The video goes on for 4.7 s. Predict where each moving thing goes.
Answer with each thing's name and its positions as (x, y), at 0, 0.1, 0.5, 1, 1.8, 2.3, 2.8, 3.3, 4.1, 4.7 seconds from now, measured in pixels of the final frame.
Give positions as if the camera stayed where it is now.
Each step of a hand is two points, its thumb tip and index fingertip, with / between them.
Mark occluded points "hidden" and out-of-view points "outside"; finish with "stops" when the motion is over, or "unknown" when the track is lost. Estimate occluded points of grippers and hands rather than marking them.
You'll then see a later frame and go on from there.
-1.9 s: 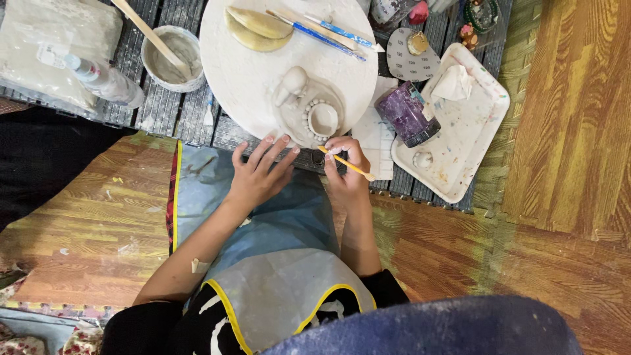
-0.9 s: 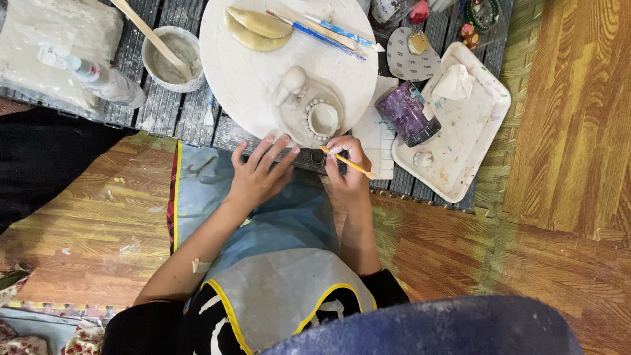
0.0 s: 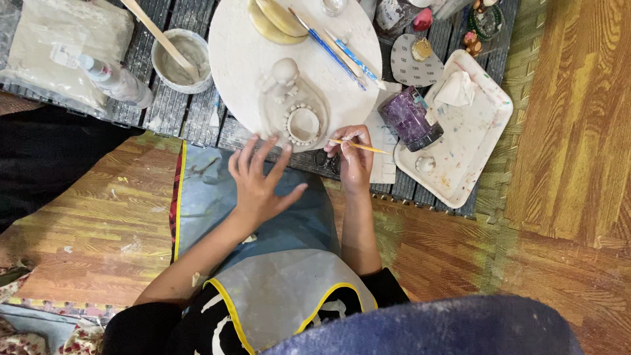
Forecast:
yellow sculpting tool: (358, 146) (357, 146) (351, 148) (340, 150) (332, 153) (333, 154) (337, 153) (337, 153) (344, 151) (347, 149)
left hand: (302, 184)/(290, 151) (301, 193)/(291, 162) (293, 184)/(263, 145) (300, 194)/(296, 184) (277, 166)/(258, 167) (267, 166)/(247, 161) (278, 176)/(254, 177) (266, 157)/(247, 164) (268, 158)/(264, 164) (261, 151)/(259, 157)
right hand: (345, 142)/(346, 138) (344, 143)/(344, 140) (336, 144)/(337, 142) (328, 148)/(327, 146) (322, 153)/(323, 151) (322, 153)/(322, 152) (324, 151)/(326, 150) (325, 151)/(326, 151) (330, 149)/(330, 149) (334, 147)/(334, 147)

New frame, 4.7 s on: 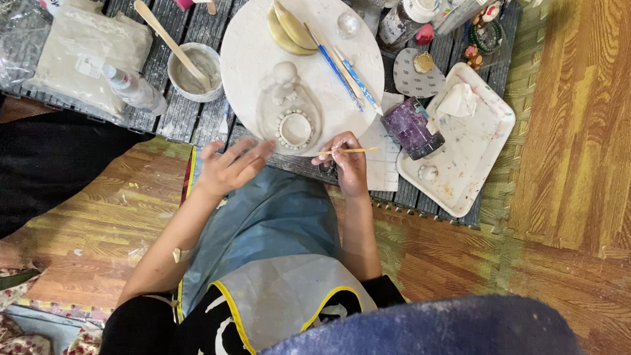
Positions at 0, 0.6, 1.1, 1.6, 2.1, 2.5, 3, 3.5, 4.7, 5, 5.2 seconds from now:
yellow sculpting tool: (348, 151) (350, 149) (352, 147) (353, 146) (354, 146) (354, 145) (359, 144) (362, 141) (354, 89) stops
blue paintbrush: (331, 64) (331, 64) (331, 64) (331, 64) (331, 64) (331, 64) (331, 64) (331, 64) (363, 49) (393, 63) (400, 77)
left hand: (263, 151)/(262, 157) (267, 151)/(258, 152) (274, 153)/(280, 145) (270, 157)/(284, 152) (272, 160)/(285, 157) (272, 160)/(290, 155) (264, 154)/(265, 145) (289, 185)/(286, 184) (278, 176)/(271, 158) (286, 170)/(275, 148) (284, 169)/(281, 146)
right hand: (335, 149)/(335, 149) (336, 147)/(337, 147) (339, 144)/(339, 144) (341, 143)/(340, 143) (343, 144)/(342, 143) (344, 143)/(343, 142) (347, 140)/(346, 140) (349, 136)/(346, 137) (376, 75)/(380, 65) (383, 96)/(384, 87) (385, 127)/(388, 107)

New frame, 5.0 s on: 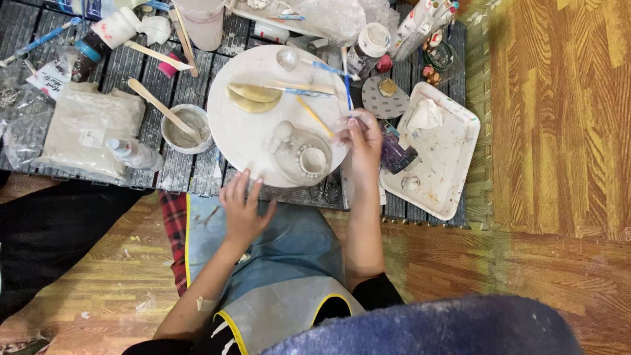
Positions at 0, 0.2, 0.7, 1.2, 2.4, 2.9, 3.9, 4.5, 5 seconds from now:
blue paintbrush: (348, 91) (352, 102) (349, 82) outside (364, 194) (367, 194) (374, 196) (359, 196) (349, 197)
left hand: (273, 197)/(259, 177) (272, 196)/(265, 176) (253, 184)/(237, 160) (263, 188)/(258, 169) (288, 202)/(288, 187) stops
right hand: (352, 119)/(351, 112) (357, 146)/(357, 128) (366, 92)/(360, 93) outside (380, 195)/(375, 194) (380, 196)/(375, 197) (389, 195)/(382, 196) (374, 197)/(370, 198) (359, 199)/(355, 198)

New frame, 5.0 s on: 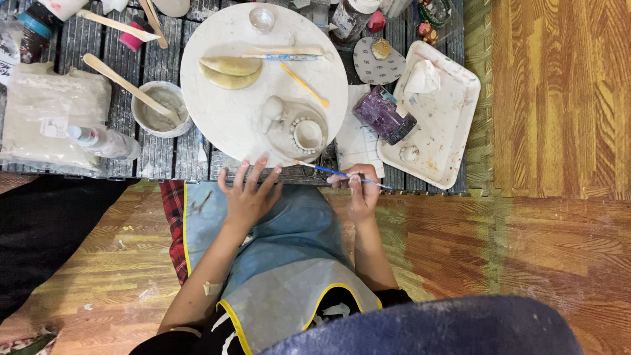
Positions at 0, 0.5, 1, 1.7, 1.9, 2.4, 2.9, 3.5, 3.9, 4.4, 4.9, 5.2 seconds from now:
blue paintbrush: (342, 175) (350, 175) (351, 175) (335, 169) (353, 170) (330, 166) (316, 165) (318, 162) (339, 120) (307, 128) stops
left hand: (279, 182)/(278, 168) (279, 182)/(278, 168) (279, 181)/(277, 167) (278, 182)/(277, 168) (278, 181)/(277, 167) (278, 181)/(278, 166) (278, 181)/(277, 167) (278, 182)/(278, 167) (236, 168)/(206, 135) (281, 204)/(264, 174) (220, 159)/(177, 126) (230, 166)/(181, 129)
right hand: (354, 176)/(349, 174) (362, 178)/(359, 175) (364, 175)/(359, 173) (348, 169)/(342, 168) (364, 169)/(357, 168) (342, 165)/(335, 163) (327, 165)/(320, 164) (329, 166)/(321, 165) (367, 130)/(352, 130) (331, 134)/(317, 128) (332, 133)/(319, 129) (327, 141)/(317, 135)

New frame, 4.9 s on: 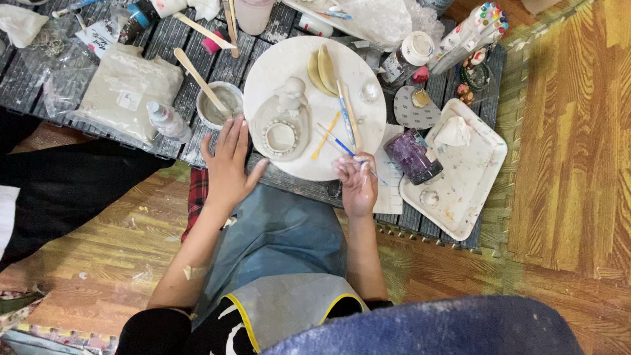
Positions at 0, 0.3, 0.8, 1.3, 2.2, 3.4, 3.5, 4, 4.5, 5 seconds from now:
blue paintbrush: (350, 153) (347, 155) (377, 140) (380, 135) (379, 137) (375, 137) (373, 138) (329, 169) (354, 178) (377, 193)
left hand: (266, 162)/(242, 125) (274, 170)/(245, 128) (282, 186)/(263, 151) (292, 202)/(281, 154) (296, 203)/(283, 157) (306, 210)/(296, 176) (311, 217)/(311, 192) (261, 187)/(268, 176) (302, 219)/(313, 203) (252, 183)/(256, 166)
right hand: (368, 163)/(357, 158) (362, 170)/(354, 162) (390, 155)/(383, 145) (390, 149)/(383, 141) (387, 149)/(382, 140) (383, 150)/(376, 142) (381, 152)/(374, 143) (342, 183)/(332, 184) (360, 193)/(352, 189) (384, 201)/(385, 196)

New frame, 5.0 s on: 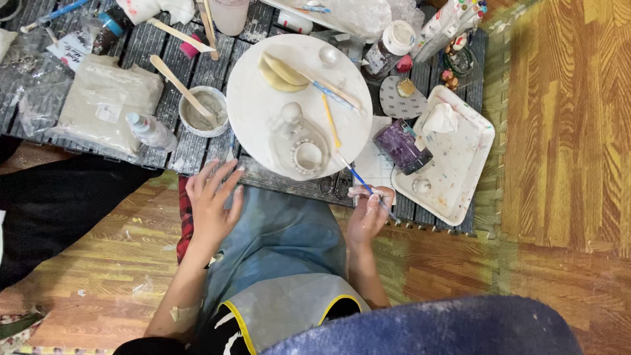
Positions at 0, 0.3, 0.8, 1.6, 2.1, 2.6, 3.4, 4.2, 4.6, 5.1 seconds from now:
white round turntable: (300, 106) (298, 106) (305, 108) (313, 111) stops
blue paintbrush: (367, 187) (373, 191) (361, 178) (391, 176) (318, 5) outside (379, 185) (379, 188) (379, 192) (387, 169)
left hand: (240, 188)/(242, 171) (283, 199)/(279, 171) (306, 214)/(307, 193) (304, 213)/(306, 200) (313, 212)/(303, 203) (311, 212)/(303, 204) (305, 208)/(300, 203) (302, 206)/(298, 202) (301, 204)/(298, 200) (310, 203)/(304, 170)
right hand: (375, 195)/(375, 190) (387, 194)/(383, 196) (370, 181)/(376, 182) (402, 174)/(405, 177) (330, 12)/outside outside (396, 189)/(393, 188) (397, 190)/(392, 188) (393, 195)/(388, 192) (410, 173)/(400, 173)

